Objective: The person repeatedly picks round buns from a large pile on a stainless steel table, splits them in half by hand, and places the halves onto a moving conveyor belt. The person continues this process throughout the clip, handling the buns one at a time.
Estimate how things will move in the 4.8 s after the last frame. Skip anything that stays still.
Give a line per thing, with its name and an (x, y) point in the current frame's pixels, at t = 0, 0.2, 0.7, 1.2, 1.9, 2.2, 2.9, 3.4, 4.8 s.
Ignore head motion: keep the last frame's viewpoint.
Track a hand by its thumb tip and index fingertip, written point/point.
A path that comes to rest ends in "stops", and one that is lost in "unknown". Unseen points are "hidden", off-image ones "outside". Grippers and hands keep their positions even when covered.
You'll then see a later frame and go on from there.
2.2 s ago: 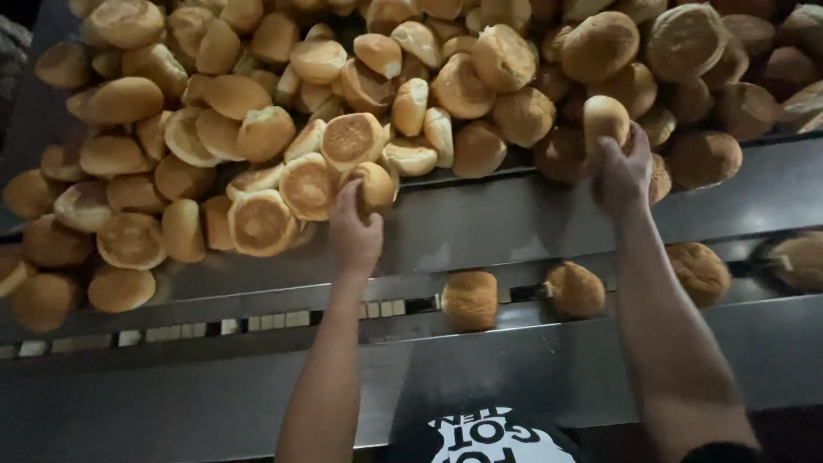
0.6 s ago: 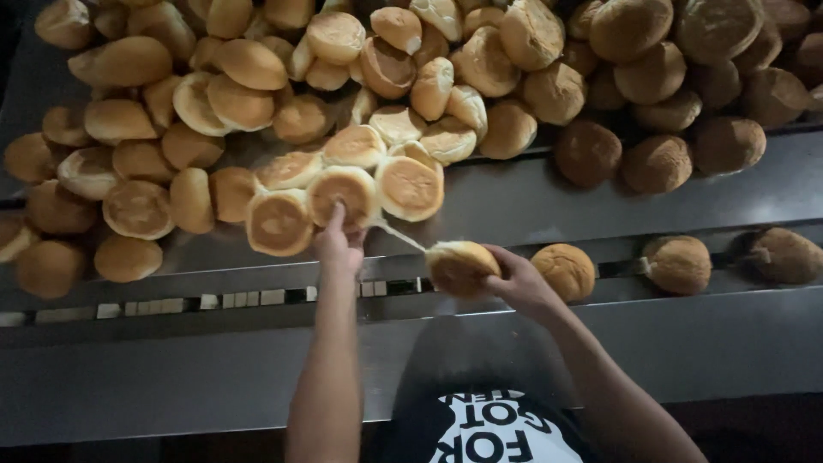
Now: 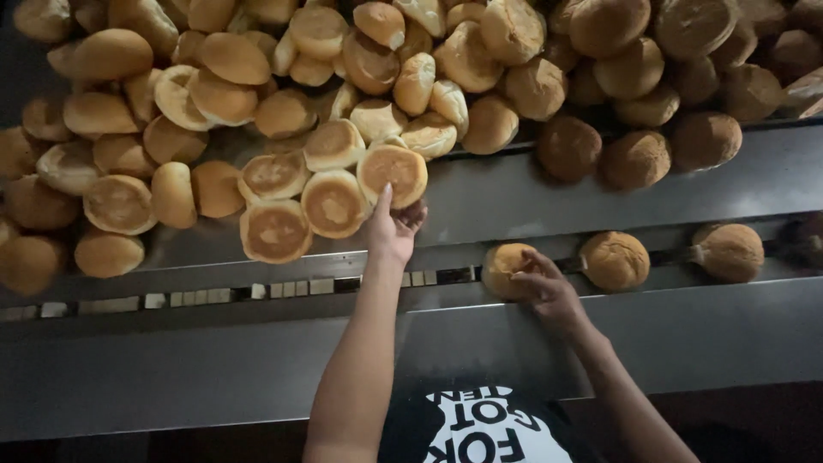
golden round bun: (511, 271) (523, 268) outside outside outside outside hidden hidden hidden
golden round bun: (392, 175) (447, 214) (520, 262) (517, 260) (723, 236) (723, 236) (723, 236) (723, 236) hidden
dark brown bun: (568, 148) (568, 148) (571, 142) (600, 253) outside outside outside outside hidden
browned round bun: (635, 159) (635, 159) (635, 159) (635, 159) (615, 161) (501, 264) (549, 262) (586, 261) (586, 261)
pale round bun: hidden (402, 171) (402, 171) (402, 171) (405, 165) (395, 161) (460, 267) (397, 363) (427, 275)
pale round bun: (428, 135) (428, 135) (428, 135) (428, 135) (428, 135) (428, 135) (509, 255) (509, 265) (645, 258)
pale round bun: (378, 121) (378, 121) (378, 121) (378, 121) (378, 121) (378, 121) (479, 229) (446, 319) (543, 269)
left hand: (388, 184)/(396, 191) (413, 224)/(424, 222) (442, 302)/(444, 261) (467, 306)/(451, 292) (436, 204)/(413, 152) (404, 179)/(387, 150) (437, 278)/(462, 245) (367, 361)/(377, 336) (439, 279)/(403, 248)
right hand: (519, 290)/(511, 279) (519, 280)/(517, 267) (546, 173)/(572, 125) (569, 291)/(549, 253) (608, 174)/(626, 145) (517, 299)/(499, 240) (505, 280)/(512, 230) (514, 264)/(512, 244) (553, 258)/(555, 257)

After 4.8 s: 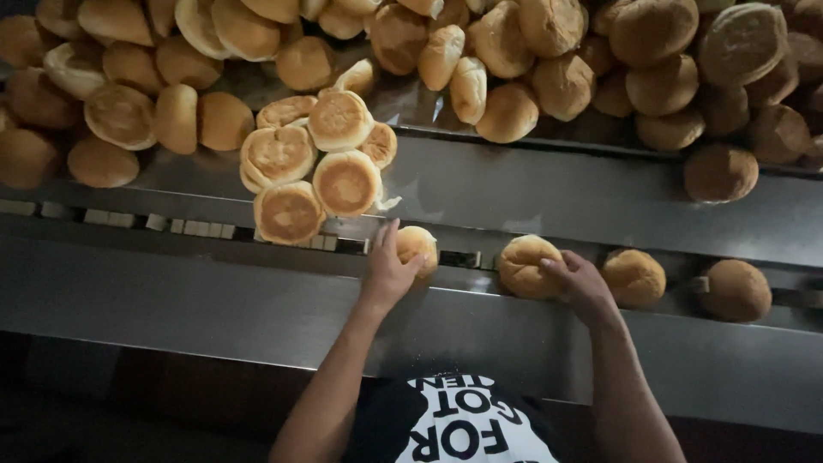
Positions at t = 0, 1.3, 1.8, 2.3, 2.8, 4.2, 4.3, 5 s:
pale round bun: (414, 251) outside outside outside outside hidden hidden hidden
pale round bun: (530, 266) (584, 302) (584, 302) hidden hidden hidden hidden hidden
dark brown bun: (720, 174) (720, 174) (720, 174) (718, 171) (630, 282) outside outside hidden
golden round bun: (346, 183) (346, 179) (340, 219) (397, 222) (471, 211) (780, 240) outside outside
browned round bun: (779, 134) (779, 134) (779, 134) (779, 134) (779, 134) (779, 134) (791, 130) (588, 264)
golden round bun: (288, 213) (309, 205) (302, 213) (341, 240) (341, 240) (341, 240) (341, 240) (438, 235)
cluster of joined buns: (309, 139) (309, 139) (309, 139) (309, 139) (309, 139) (309, 139) (309, 139) (429, 170)
left hand: (426, 257)/(397, 220) (341, 214)/(329, 186) (319, 219)/(321, 194) (430, 247)/(425, 213) (477, 214)/(460, 178) (581, 304)/(610, 282) (593, 277)/(601, 252) (487, 239)/(475, 189)
right hand: (543, 260)/(545, 260) (366, 235)/(335, 187) (426, 221)/(424, 217) (707, 166)/(784, 148) (632, 307)/(637, 266) (760, 159)/(821, 125) (747, 149)/(805, 119) (577, 264)/(584, 254)

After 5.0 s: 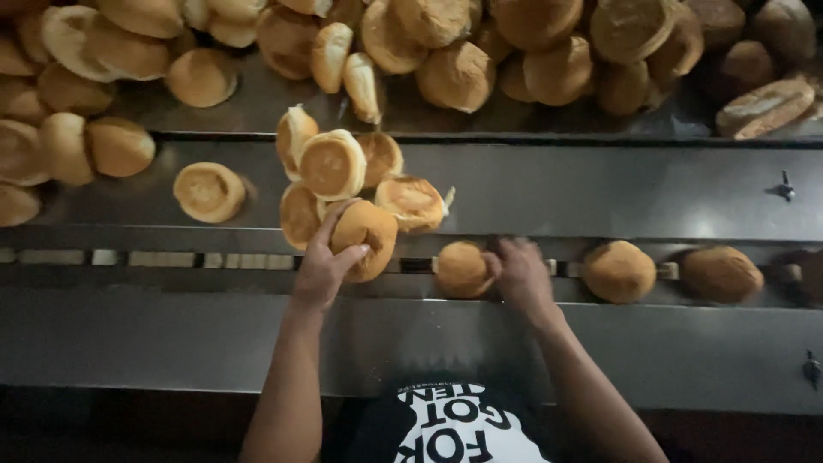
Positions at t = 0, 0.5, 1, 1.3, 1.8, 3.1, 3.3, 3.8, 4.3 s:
browned round bun: (464, 269) (546, 315) (546, 315) (546, 315) (546, 315) hidden hidden hidden hidden
torn golden bun: (411, 203) (461, 187) (450, 278) (480, 320) stops
golden round bun: (363, 239) (255, 236) (306, 212) (335, 229) (402, 270) (681, 287) stops
cluster of joined buns: (321, 177) (321, 185) (353, 168) (394, 185) (508, 143) (442, 228) (434, 210) (512, 262) hidden
left hand: (367, 249)/(353, 197) (202, 250)/(214, 231) (261, 223)/(264, 198) (290, 229)/(300, 210) (384, 272)/(364, 253) (423, 220)/(424, 201) (385, 220)/(378, 194) (493, 326)/(497, 268) (455, 311)/(453, 274)
right hand: (488, 262)/(498, 249) (463, 192)/(469, 172) (465, 263)/(479, 232) (394, 255)/(415, 185) (567, 149)/(562, 138) (472, 312)/(513, 241) (508, 247)/(507, 238) (558, 256)/(524, 252) (592, 274)/(613, 262)

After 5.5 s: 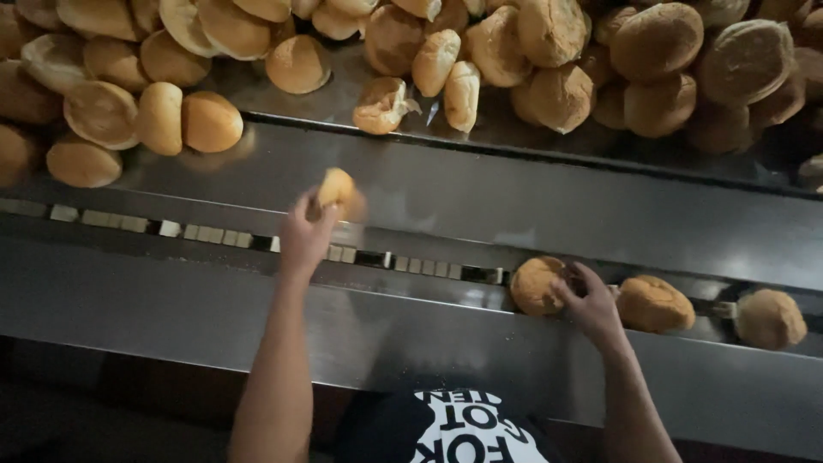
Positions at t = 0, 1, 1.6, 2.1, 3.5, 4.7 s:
golden round bun: (337, 193) (515, 240) (515, 240) (515, 240) hidden hidden
browned round bun: (540, 286) (648, 285) (648, 285) hidden hidden hidden
torn golden bun: (382, 105) (389, 102) (384, 242) (361, 260) hidden hidden
pale round bun: (462, 95) (525, 243) (640, 271) (640, 271) hidden hidden
browned round bun: hidden hidden (611, 96) (487, 206) (521, 244) (521, 244)
bunch of golden buns: hidden hidden hidden (540, 64) (473, 96) (420, 153)
left hand: (334, 203)/(316, 189) (393, 145)/(367, 96) (363, 271)/(360, 245) (331, 253)/(327, 248) (406, 80)/(393, 64) (382, 260)/(359, 228)
right hand: (553, 279)/(569, 262) (549, 256)/(559, 249) (557, 137)/(609, 95) (496, 238)/(501, 180) (562, 55)/(573, 34) (519, 251)/(538, 224)

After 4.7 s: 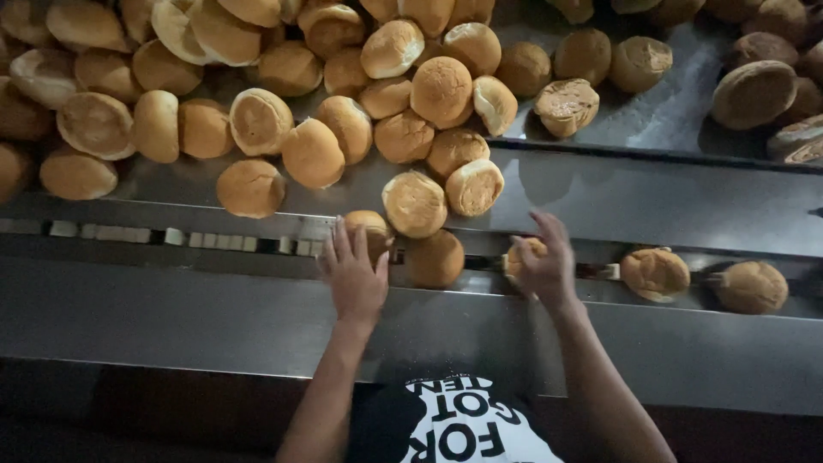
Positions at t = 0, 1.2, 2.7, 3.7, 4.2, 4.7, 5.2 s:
golden round bun: (364, 237) (445, 262) (473, 257) (473, 257) hidden hidden hidden
golden round bun: (414, 203) (344, 252) (387, 247) (387, 247) (387, 247) hidden hidden
golden round bun: (312, 153) (312, 153) (231, 138) (72, 190) outside stops
golden round bun: (346, 127) (346, 127) (261, 106) (130, 194) (126, 155) stops
pale round bun: (261, 121) (261, 121) (261, 121) (261, 121) (259, 115) (205, 237) (145, 247)
browned round bun: (404, 136) (404, 136) (404, 136) (404, 136) (399, 132) (380, 185) (255, 238)
left hand: (387, 255)/(362, 224) (343, 261)/(340, 248) (311, 201)/(275, 143) (218, 246)/(185, 215) (278, 152)/(254, 104) (176, 251)/(182, 249) (115, 256)/(126, 259)
right hand: (518, 237)/(534, 210) (455, 244)/(464, 209) (336, 176)/(321, 116) (300, 271)/(288, 239) (375, 156)/(396, 109) (388, 165)/(380, 171) (248, 267)/(233, 223)

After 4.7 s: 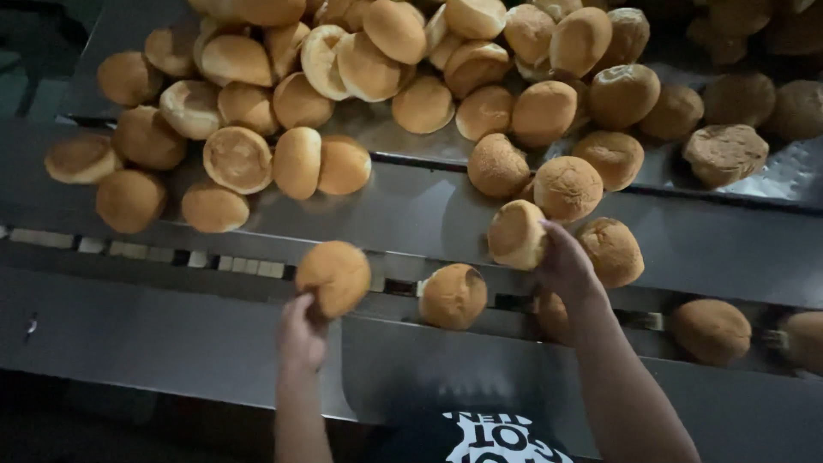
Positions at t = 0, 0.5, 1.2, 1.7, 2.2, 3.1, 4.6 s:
pale round bun: (333, 278) (290, 292) (375, 277) (434, 294) stops
browned round bun: (518, 234) (404, 290) (482, 303) (482, 303) (482, 303) (482, 303) hidden
browned round bun: (610, 252) (610, 252) (583, 220) (508, 234) (471, 321) (494, 300) (494, 300)
golden round bun: hidden (538, 206) (538, 206) (538, 206) (447, 220) (390, 280) (579, 310)
golden round bun: (567, 188) (567, 188) (567, 188) (567, 188) (567, 188) (490, 179) (446, 296)
golden round bun: (498, 166) (498, 166) (498, 166) (498, 166) (498, 166) (498, 166) (337, 269)
left hand: (310, 293)/(311, 289) (265, 302)/(268, 302) (405, 275)/(398, 251) (444, 237)/(441, 187) (449, 246)/(437, 206) (403, 257)/(379, 224) (351, 287)/(320, 261)
right hand: (540, 218)/(524, 221) (404, 323)/(393, 277) (569, 229)/(602, 188) (502, 241)/(529, 203) (468, 342)/(467, 293) (486, 224)/(502, 173) (535, 206)/(522, 207)

